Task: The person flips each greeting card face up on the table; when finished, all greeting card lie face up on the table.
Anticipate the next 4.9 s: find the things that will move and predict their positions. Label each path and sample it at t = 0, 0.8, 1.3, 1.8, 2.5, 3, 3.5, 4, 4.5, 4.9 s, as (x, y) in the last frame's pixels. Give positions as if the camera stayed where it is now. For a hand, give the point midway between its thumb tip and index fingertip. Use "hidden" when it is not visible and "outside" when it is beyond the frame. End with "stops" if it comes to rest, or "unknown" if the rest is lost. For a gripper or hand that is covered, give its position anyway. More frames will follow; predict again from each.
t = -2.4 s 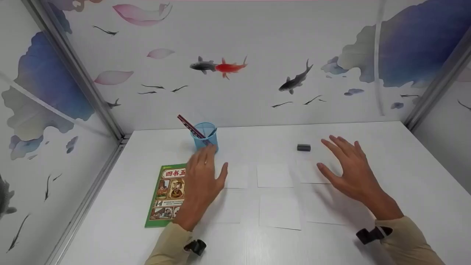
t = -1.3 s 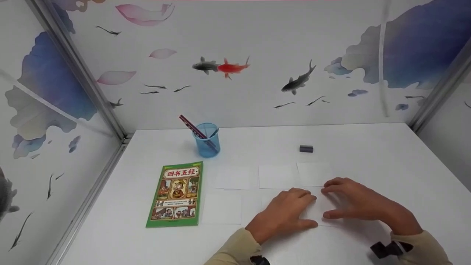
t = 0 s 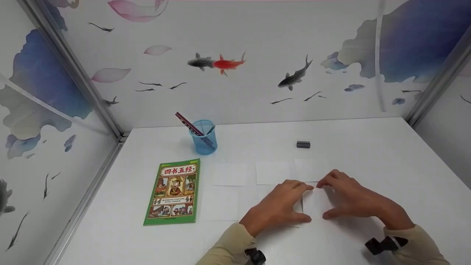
left hand: (314, 203) (320, 192) (312, 192) (315, 208) (284, 203) (273, 208) (274, 209) (270, 207) stops
right hand: (321, 202) (317, 179) (320, 185) (324, 191) (301, 192) (285, 207) stops

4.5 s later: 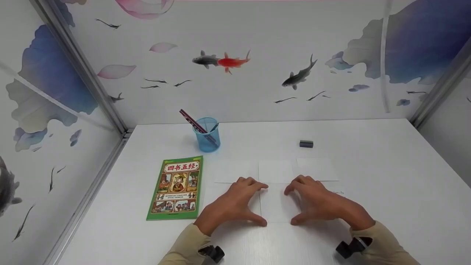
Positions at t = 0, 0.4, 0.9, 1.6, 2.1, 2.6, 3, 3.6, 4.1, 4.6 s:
greeting card reading 桃李满天下: (279, 205) (280, 205) (282, 196) (276, 199) (280, 203) (279, 204) (281, 199) stops
greeting card with plum blossoms: (216, 198) (216, 198) (216, 198) (216, 198) (216, 198) (216, 198) (216, 198) (216, 198) (229, 204) (228, 191)
left hand: (271, 204) (273, 202) (277, 192) (276, 188) (275, 199) (276, 209) (252, 202) (226, 204) (235, 206) (237, 187)
right hand: (290, 208) (289, 207) (286, 175) (283, 188) (287, 193) (283, 202) (275, 195) (236, 202) (243, 208) (239, 179)

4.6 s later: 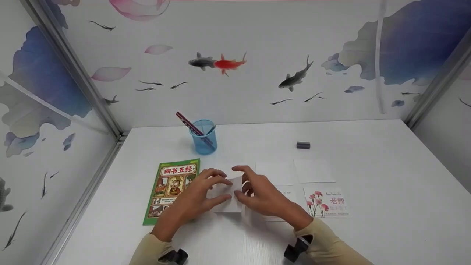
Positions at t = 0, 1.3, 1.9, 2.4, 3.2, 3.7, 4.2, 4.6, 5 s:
greeting card reading 老师您辛苦了: (314, 171) (314, 171) (314, 171) (314, 171) (314, 171) (310, 169) (308, 155) (306, 164) (309, 166)
left hand: (234, 190) (229, 193) (230, 204) (251, 189) (301, 171) (305, 170) (313, 159) (307, 161) (307, 158)
right hand: (237, 182) (237, 201) (240, 207) (271, 183) (317, 170) (318, 166) (317, 148) (313, 153) (313, 159)

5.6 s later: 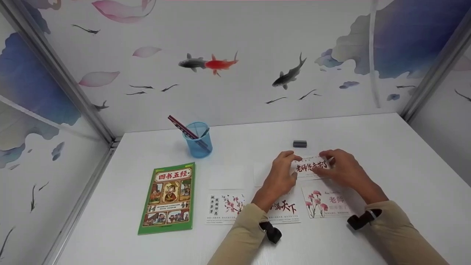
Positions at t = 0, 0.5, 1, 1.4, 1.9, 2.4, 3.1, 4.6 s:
greeting card reading 师恩难忘: (268, 174) (268, 174) (268, 174) (267, 174) (270, 172) (269, 172) (271, 159) (265, 161)
left hand: (302, 166) (303, 171) (261, 168) (262, 173) (262, 169) (263, 170) (261, 160) (262, 159)
right hand: (318, 162) (319, 163) (284, 171) (279, 173) (288, 163) (284, 163) (287, 157) (280, 154)

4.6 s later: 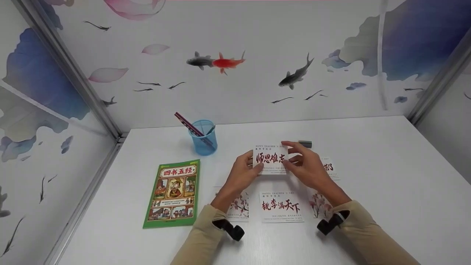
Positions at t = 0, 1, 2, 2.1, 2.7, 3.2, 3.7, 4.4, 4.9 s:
greeting card reading 师恩难忘: (270, 159) (276, 171) stops
greeting card with sunflowers: hidden hidden (233, 174) (233, 174) (233, 174) (228, 174) (231, 173) (230, 165) (227, 165)
left hand: (267, 158) (272, 178) (235, 170) (230, 170) (225, 168) (225, 167) (229, 168) (229, 154) (224, 157)
right hand: (285, 154) (286, 168) (275, 170) (266, 172) (245, 180) (241, 171) (237, 166) (236, 157) (239, 156)

